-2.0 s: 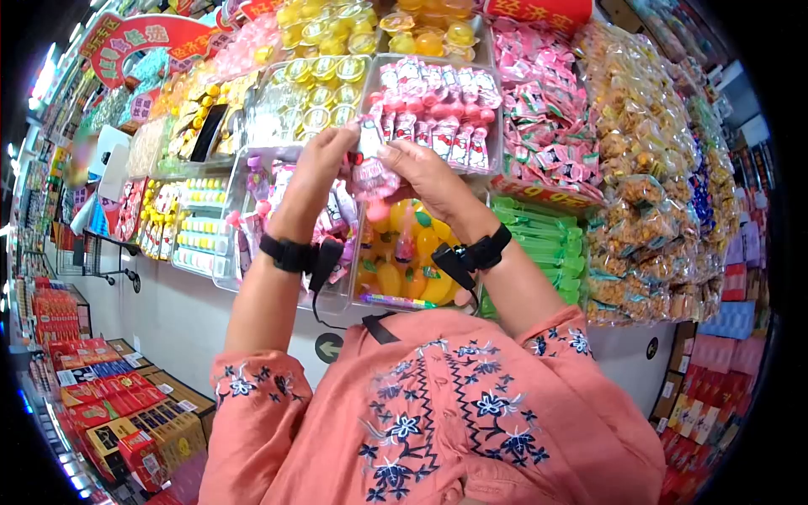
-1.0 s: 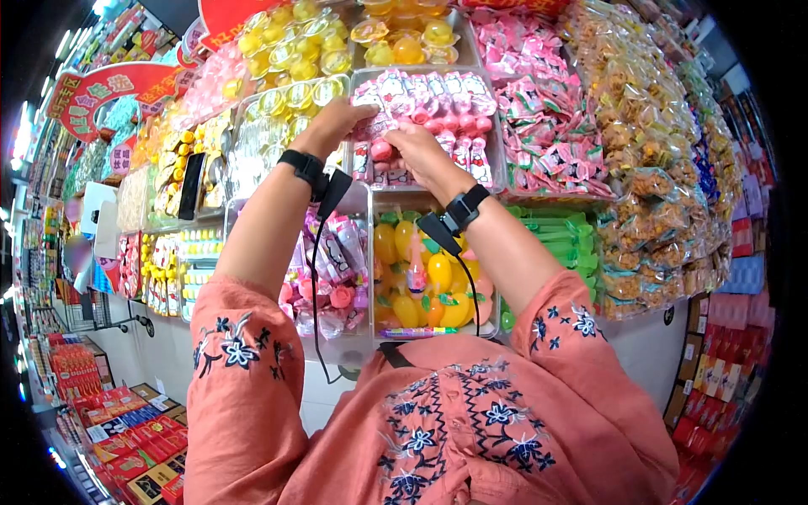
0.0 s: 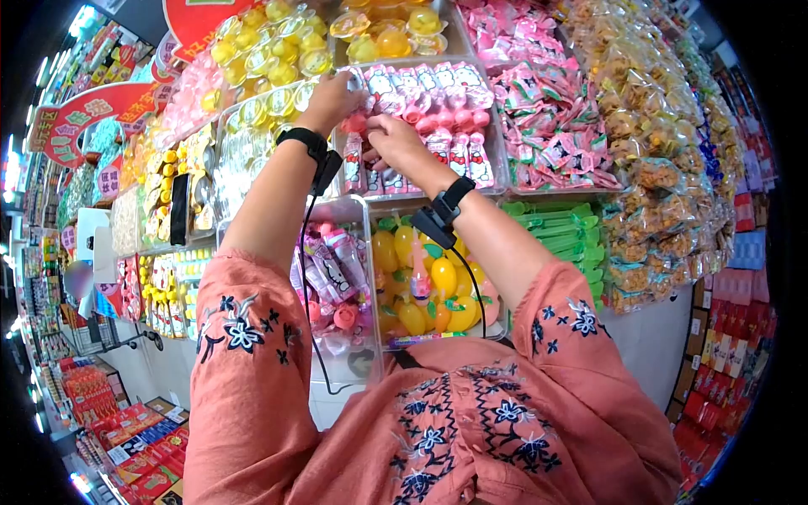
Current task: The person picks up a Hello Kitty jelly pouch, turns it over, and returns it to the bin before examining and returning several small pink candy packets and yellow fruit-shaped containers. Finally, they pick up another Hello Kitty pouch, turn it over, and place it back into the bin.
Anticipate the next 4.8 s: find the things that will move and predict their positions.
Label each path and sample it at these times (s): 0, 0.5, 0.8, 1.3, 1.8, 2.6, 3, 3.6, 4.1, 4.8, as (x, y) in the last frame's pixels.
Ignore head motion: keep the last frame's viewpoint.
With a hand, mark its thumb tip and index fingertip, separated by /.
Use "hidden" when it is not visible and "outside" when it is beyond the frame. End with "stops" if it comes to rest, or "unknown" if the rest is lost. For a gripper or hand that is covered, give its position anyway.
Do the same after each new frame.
pink Hello Kitty jelly pouch: hidden hidden hidden hidden hidden hidden hidden (305, 366) (301, 359) (414, 307)
left hand: (366, 93)/(352, 79) (356, 92)/(344, 70) (366, 105)/(354, 83) (361, 46)/(341, 34) (303, 260)/(295, 218) (305, 351)/(290, 337) (314, 328)/(292, 317) (301, 354)/(280, 347) (227, 370)/(241, 345) (365, 291)/(373, 286)
right hand: (369, 135)/(364, 127) (384, 144)/(380, 133) (387, 152)/(383, 142) (412, 166)/(405, 159) (425, 240)/(414, 235) (398, 310)/(391, 305) (393, 314)/(388, 310) (382, 313)/(379, 305) (357, 322)/(345, 309) (452, 317)/(437, 313)

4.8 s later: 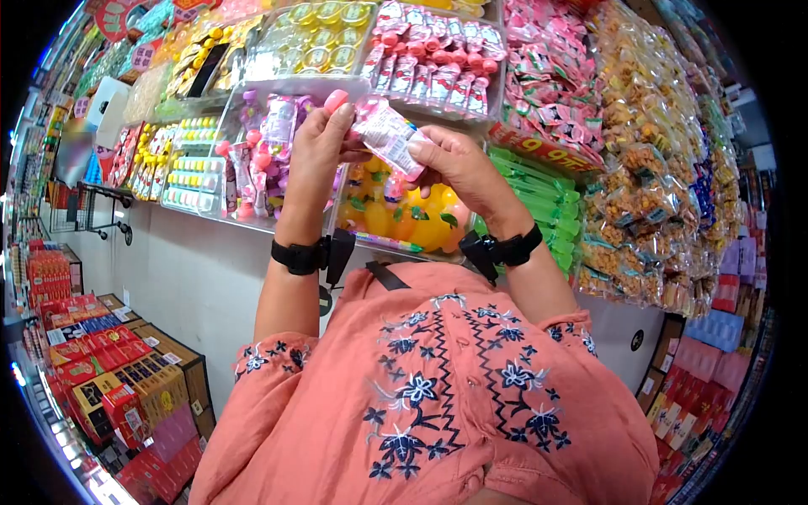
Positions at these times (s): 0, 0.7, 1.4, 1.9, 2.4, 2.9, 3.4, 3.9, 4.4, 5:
pink Hello Kitty jelly pouch: (384, 135) (464, 130) (480, 127) (487, 85) (483, 85) (483, 84) (483, 87) (490, 86) stops
left hand: (347, 105)/(354, 116) (435, 90)/(452, 96) (472, 97)/(474, 111) (490, 60)/(482, 68) (486, 83)/(479, 86) (478, 72)/(473, 83) (478, 75)/(467, 76) (495, 90)/(474, 70) (500, 90)/(472, 80) (497, 96)/(478, 85)
right hand: (415, 144)/(402, 151) (487, 135)/(454, 153) (488, 132)/(473, 137) (513, 116)/(500, 123) (512, 125)/(500, 132) (509, 128)/(497, 135) (504, 113)/(497, 112) (502, 116)/(495, 115) (502, 122)/(496, 122) (496, 127)/(489, 127)

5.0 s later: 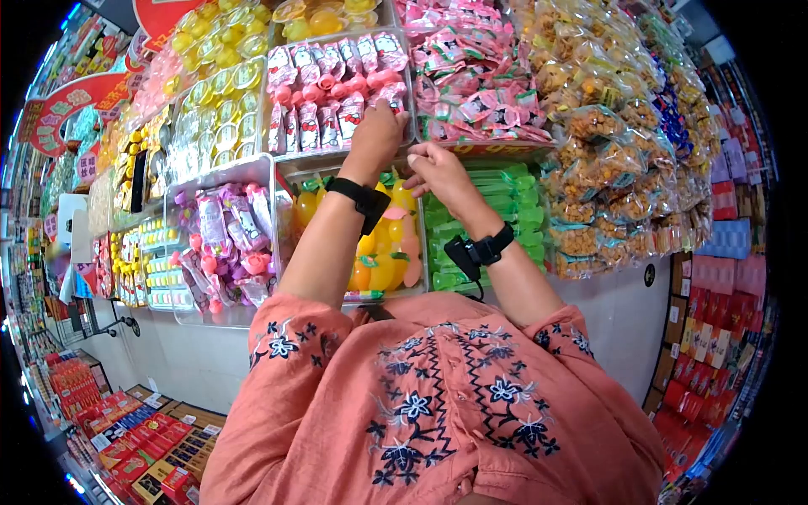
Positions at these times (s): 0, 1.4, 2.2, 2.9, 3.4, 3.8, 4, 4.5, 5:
pink Hello Kitty jelly pouch: hidden (243, 300) (231, 300) (229, 275) (259, 264) (292, 237) (306, 223) (345, 210) (344, 201)
left hand: (406, 115)/(384, 109) (217, 286)/(209, 278) (221, 287)/(222, 282) (209, 260)/(221, 260) (233, 241)/(248, 247) (260, 216)/(275, 220) (275, 204)/(289, 207) (316, 204)/(326, 210) (350, 199)/(363, 187)
right hand: (409, 157)/(406, 155) (293, 237)/(292, 236) (268, 260)/(269, 258) (236, 247)/(245, 253) (270, 231)/(280, 237) (309, 211)/(314, 219) (327, 200)/(331, 209) (366, 192)/(371, 201) (364, 200)/(363, 196)

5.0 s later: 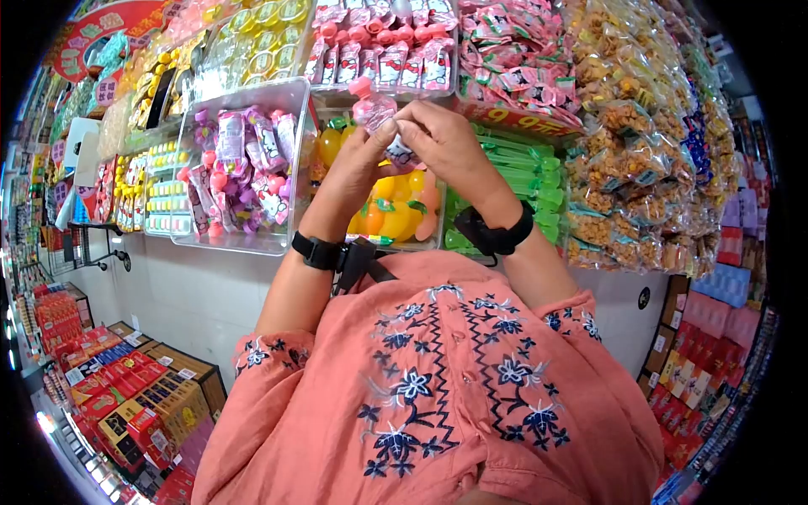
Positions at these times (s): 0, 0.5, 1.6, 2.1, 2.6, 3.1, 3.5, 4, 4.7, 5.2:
pink Hello Kitty jelly pouch: (383, 122) (396, 133) (383, 149) (396, 116) (392, 87) (417, 46) stops
left hand: (388, 124)/(401, 119) (392, 133)/(407, 129) (360, 116)/(368, 120) (372, 137)/(379, 141) (374, 110)/(377, 119) (407, 55)/(402, 54) (416, 59)/(407, 55) (411, 70)/(405, 48) (419, 73)/(414, 47) (423, 79)/(422, 56)
right hand: (403, 125)/(402, 123) (411, 114)/(409, 122) (395, 122)/(401, 137) (420, 95)/(412, 99) (414, 78)/(414, 91) (420, 56)/(437, 53) (423, 57)/(435, 55) (423, 64)/(434, 65) (428, 69)/(435, 70) (434, 65)/(439, 65)

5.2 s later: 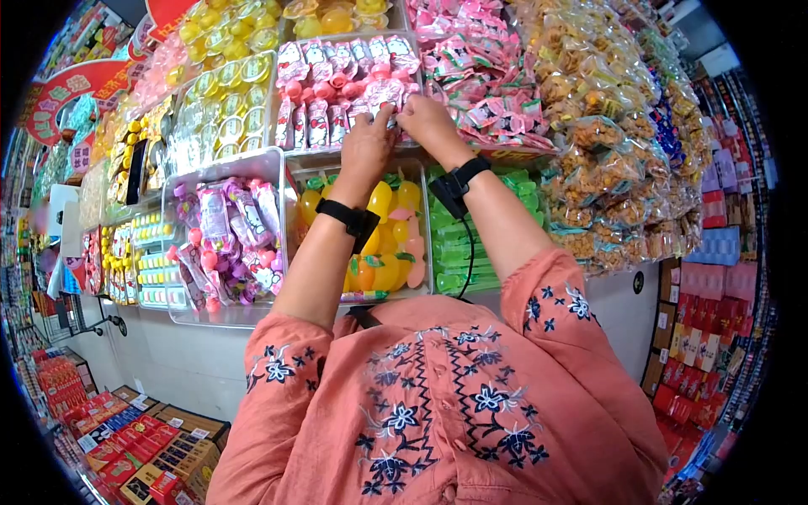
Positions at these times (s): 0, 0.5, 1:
pink Hello Kitty jelly pouch: (385, 101) (383, 103) (375, 120)
left hand: (394, 133)/(389, 108) (390, 135)/(388, 117) (357, 155)/(348, 137)

